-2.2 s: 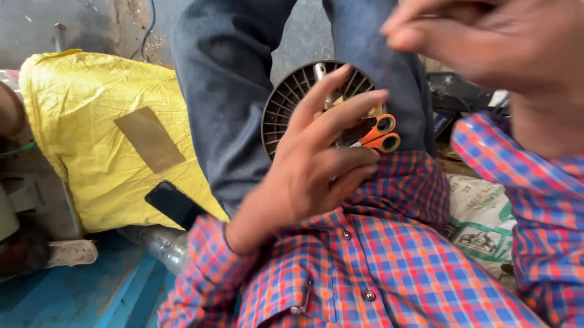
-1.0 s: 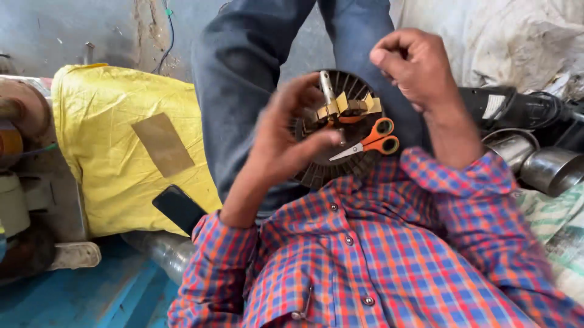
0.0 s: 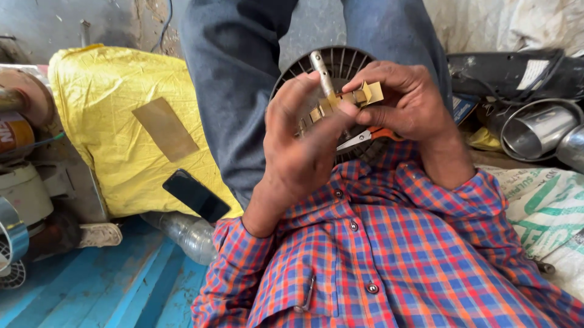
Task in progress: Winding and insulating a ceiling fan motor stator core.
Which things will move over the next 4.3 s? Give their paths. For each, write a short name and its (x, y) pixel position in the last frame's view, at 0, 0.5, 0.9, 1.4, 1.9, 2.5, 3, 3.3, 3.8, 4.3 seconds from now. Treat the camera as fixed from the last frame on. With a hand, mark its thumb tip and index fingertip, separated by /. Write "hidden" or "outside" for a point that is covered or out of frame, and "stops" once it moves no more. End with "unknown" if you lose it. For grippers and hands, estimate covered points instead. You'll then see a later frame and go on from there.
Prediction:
fan stator core with shaft: (339, 104) (342, 105) (337, 101) (329, 97) (309, 114) (309, 114) (309, 114) (321, 119) (299, 113) (299, 113)
thin copper wire: hidden hidden hidden hidden (345, 53) (323, 64) hidden hidden hidden (320, 65)
left hand: (342, 124)/(342, 97) (352, 125)/(357, 114) (342, 120)/(304, 62) (330, 118)/(321, 95) (344, 72)/(324, 54) (298, 113)/(283, 107) (331, 159)/(331, 145) (340, 81)/(320, 70) (314, 52)/(298, 55) (291, 118)/(279, 118)
right hand: (360, 119)/(352, 92) (357, 122)/(353, 95) (361, 114)/(353, 89) (369, 77)/(348, 79) (354, 46)/(354, 39) (326, 47)/(320, 39) (339, 81)/(339, 85) (369, 90)/(366, 88) (345, 51)/(347, 41) (322, 47)/(319, 43)

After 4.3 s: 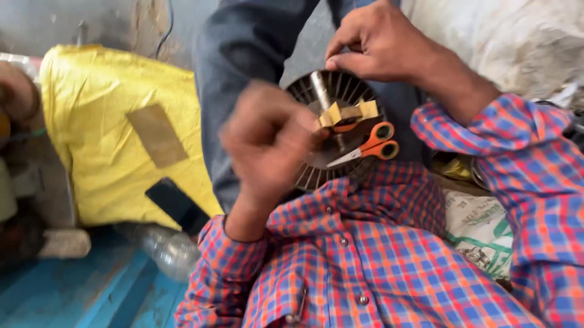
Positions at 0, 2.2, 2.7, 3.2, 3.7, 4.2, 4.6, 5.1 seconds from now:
fan stator core with shaft: (338, 115) (338, 115) (338, 115) (338, 115) (334, 107) (346, 122) (363, 93) (372, 104)
thin copper wire: (332, 80) (377, 30) (353, 49) (336, 61) hidden hidden hidden (392, 36)
left hand: (317, 115)/(307, 114) (362, 77)/(340, 50) (353, 80)/(352, 66) (334, 139)/(328, 132) (331, 131)/(318, 82) (338, 142)/(329, 98) (359, 133)/(347, 85) (364, 132)/(366, 115)
right hand: (336, 65)/(334, 61) (454, 31)/(459, 23) (317, 51)/(317, 49) (332, 26)/(334, 30) (407, 55)/(415, 31) (374, 71)/(358, 48) (364, 77)/(337, 79) (345, 97)/(341, 94)

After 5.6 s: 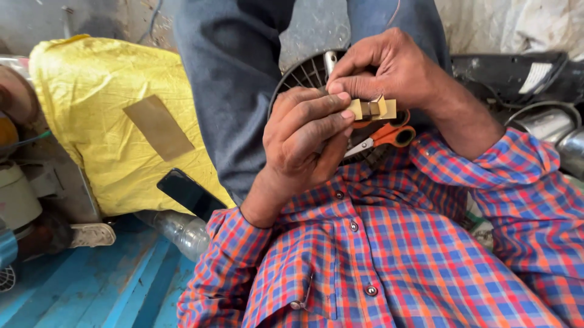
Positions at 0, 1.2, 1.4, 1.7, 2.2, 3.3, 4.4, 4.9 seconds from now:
fan stator core with shaft: (358, 110) (331, 110) (334, 116) (343, 101) (333, 111) (333, 111) (333, 111) (337, 108)
thin copper wire: (394, 15) hidden hidden hidden hidden (337, 73) hidden hidden
left hand: (350, 122)/(349, 112) (344, 75)/(344, 59) (345, 172)/(356, 167) (365, 76)/(350, 59) (335, 59)/(313, 56) (335, 140)/(328, 132) (361, 179)/(371, 157) (344, 78)/(335, 64)
right hand: (337, 89)/(334, 86) (377, 186)/(379, 183) (357, 91)/(350, 87) (403, 57)/(407, 57) (353, 32)/(354, 26) (341, 61)/(334, 50) (384, 128)/(364, 128) (377, 179)/(384, 174)

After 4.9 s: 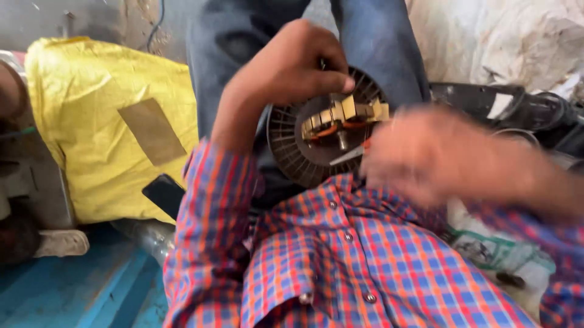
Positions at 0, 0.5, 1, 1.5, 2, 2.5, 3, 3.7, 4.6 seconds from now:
fan stator core with shaft: (339, 114) (337, 111) (337, 111) (346, 110) (341, 102) (341, 102) (341, 102) (341, 102) (338, 113)
thin copper wire: hidden hidden (346, 78) (343, 92) (374, 112) hidden hidden hidden hidden
left hand: (348, 87)/(340, 74) (353, 61)/(334, 60) (332, 126)/(327, 125) (341, 112)/(337, 101) (365, 146)/(366, 124) (412, 162)/(410, 138) (335, 104)/(316, 98) (348, 85)/(329, 88) (355, 84)/(348, 73)
right hand: (378, 179)/(385, 174) (369, 42)/(372, 31) (352, 69)/(349, 59) (350, 83)/(355, 76) (390, 103)/(389, 91) (493, 75)/(486, 80) (371, 41)/(372, 37) (351, 66)/(350, 54) (378, 160)/(378, 153)

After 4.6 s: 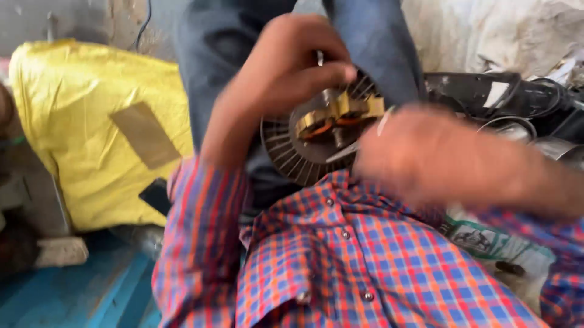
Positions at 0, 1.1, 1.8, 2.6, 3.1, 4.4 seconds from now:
left hand: (352, 81)/(345, 71) (354, 64)/(336, 58) (350, 90)/(338, 74) (344, 144)/(342, 126) (340, 84)/(336, 73) (348, 86)/(340, 75)
right hand: (378, 159)/(377, 151) (401, 32)/(405, 40) (394, 115)/(390, 110) (374, 171)/(369, 168) (379, 158)/(372, 153) (378, 188)/(369, 179)

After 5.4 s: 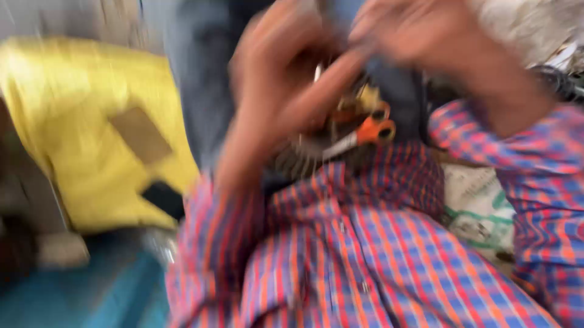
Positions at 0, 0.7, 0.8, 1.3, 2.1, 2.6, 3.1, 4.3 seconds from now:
fan stator core with shaft: (347, 105) (335, 114) (335, 101) (334, 112) (339, 114) (336, 113) (350, 103) (350, 103)
left hand: (365, 59)/(347, 58) (360, 46)/(342, 42) (339, 85)/(340, 75) (353, 61)/(338, 53) (347, 72)/(344, 65) (349, 65)/(339, 54) (357, 67)/(328, 70) (340, 104)/(328, 98)
right hand: (375, 46)/(373, 37) (394, 64)/(394, 51) (376, 137)/(376, 127) (369, 95)/(368, 88) (377, 177)/(381, 168) (395, 97)/(397, 94) (355, 66)/(355, 60) (359, 41)/(356, 38)

